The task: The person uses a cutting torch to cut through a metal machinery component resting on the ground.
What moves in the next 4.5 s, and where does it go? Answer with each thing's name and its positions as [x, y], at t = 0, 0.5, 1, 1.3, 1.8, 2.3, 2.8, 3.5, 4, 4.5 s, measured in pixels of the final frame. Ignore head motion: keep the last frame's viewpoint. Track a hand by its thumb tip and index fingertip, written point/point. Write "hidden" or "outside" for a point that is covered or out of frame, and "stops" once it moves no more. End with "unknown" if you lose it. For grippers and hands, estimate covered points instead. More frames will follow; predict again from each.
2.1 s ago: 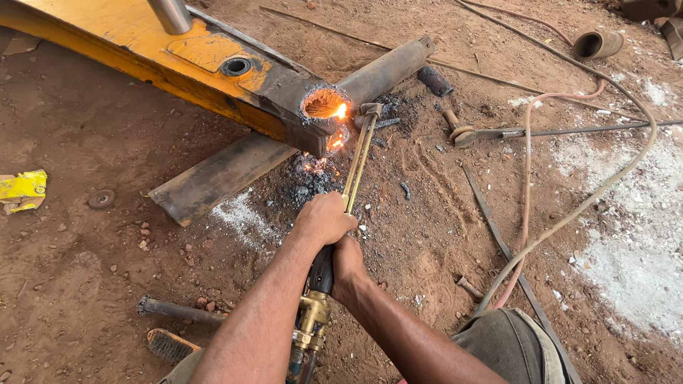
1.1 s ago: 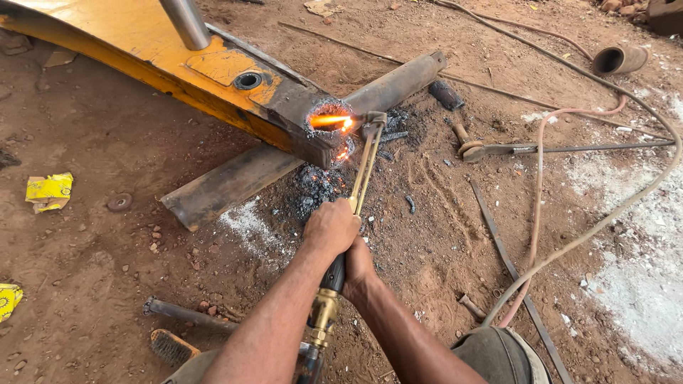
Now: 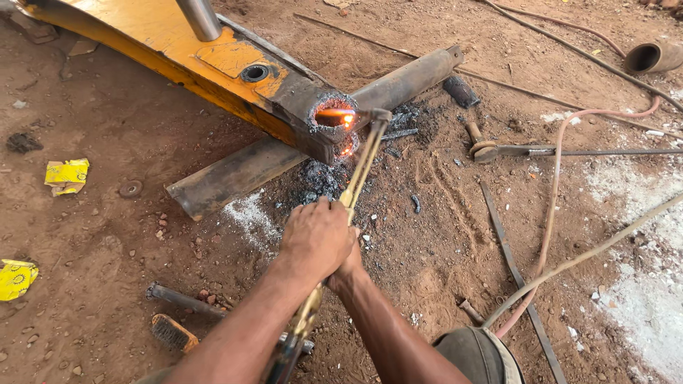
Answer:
brass cutting torch: [347, 202] [315, 219] [289, 213] [291, 218] [279, 221] [292, 220] stops
left hand: [352, 232]/[332, 217] [229, 234]/[196, 220] [168, 212]/[150, 196] [170, 203]/[159, 185] [268, 222]/[261, 224] [281, 227]/[278, 224] [293, 235]/[287, 228] [292, 236]/[283, 229] stops
right hand: [335, 216]/[317, 222] [294, 232]/[293, 223] [268, 228]/[271, 220] [271, 231]/[260, 233] [278, 235]/[266, 238] [284, 231]/[269, 229] [272, 226]/[253, 223] [273, 227]/[254, 224] [277, 231]/[262, 227] [275, 230]/[262, 226]

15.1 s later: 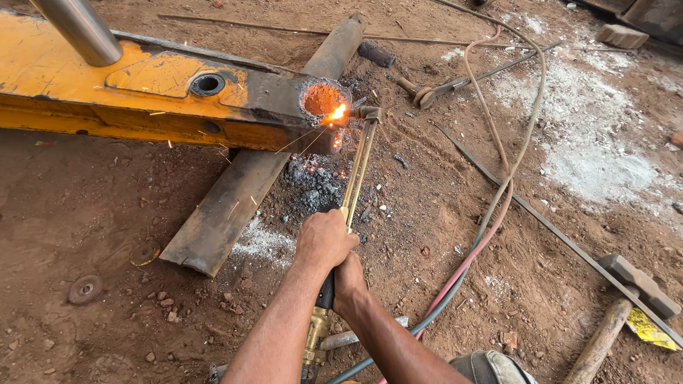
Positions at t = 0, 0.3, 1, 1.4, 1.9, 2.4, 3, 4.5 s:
left hand: [354, 241]/[338, 234] [354, 242]/[338, 233] [347, 243]/[331, 233] [346, 245]/[329, 235] [343, 246]/[328, 238] stops
right hand: [334, 240]/[317, 244] [332, 240]/[315, 244] [325, 240]/[306, 246] [321, 242]/[304, 247] [319, 246]/[302, 250] stops

